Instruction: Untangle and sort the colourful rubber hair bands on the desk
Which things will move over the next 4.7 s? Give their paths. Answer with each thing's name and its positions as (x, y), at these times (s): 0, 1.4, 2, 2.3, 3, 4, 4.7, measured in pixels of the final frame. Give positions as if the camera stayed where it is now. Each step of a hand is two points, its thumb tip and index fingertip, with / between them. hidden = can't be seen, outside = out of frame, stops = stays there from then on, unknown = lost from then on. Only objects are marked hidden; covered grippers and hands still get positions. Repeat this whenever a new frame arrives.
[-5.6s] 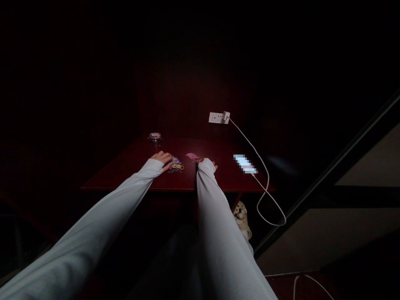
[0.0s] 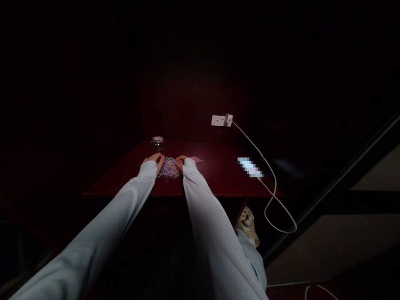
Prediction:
left hand: (162, 158)/(162, 162) (174, 171)/(177, 164) (173, 167)/(177, 165) (173, 167)/(178, 163) (179, 177)/(181, 167) (179, 167)/(178, 168) (169, 161)/(173, 162)
right hand: (174, 165)/(172, 163) (181, 164)/(184, 169) (175, 168)/(183, 175) (177, 169)/(182, 173) (182, 165)/(182, 172) (190, 162)/(187, 167) (181, 167)/(183, 172)

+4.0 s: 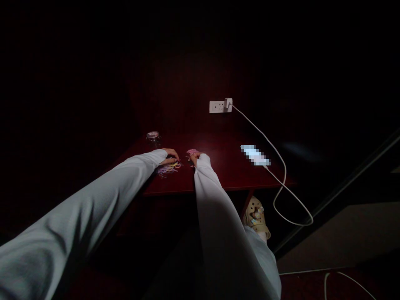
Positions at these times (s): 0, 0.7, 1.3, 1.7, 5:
left hand: (178, 160)/(178, 161) (165, 155)/(171, 156) (159, 157)/(165, 158) (168, 158)/(174, 158) (166, 164)/(168, 163)
right hand: (189, 155)/(187, 160) (179, 161)/(183, 165) (171, 161)/(173, 165) unknown

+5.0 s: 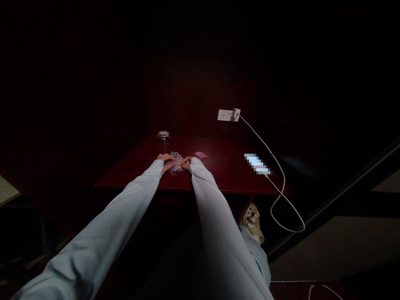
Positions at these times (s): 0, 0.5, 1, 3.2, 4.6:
left hand: (174, 163)/(176, 162) (170, 162)/(177, 161) (185, 159)/(184, 160) (181, 156)/(182, 158) (162, 148)/(167, 150)
right hand: (178, 166)/(181, 166) (187, 161)/(186, 162) (188, 159)/(188, 161) unknown

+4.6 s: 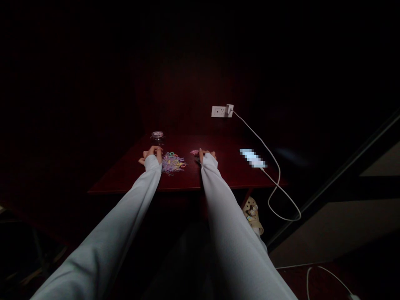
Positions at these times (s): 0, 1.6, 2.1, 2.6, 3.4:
left hand: (157, 148)/(162, 150) (169, 162)/(171, 160) (163, 152)/(159, 151) (163, 150)/(160, 152) (160, 153)/(161, 152)
right hand: (200, 149)/(197, 154) (185, 159)/(183, 161) unknown

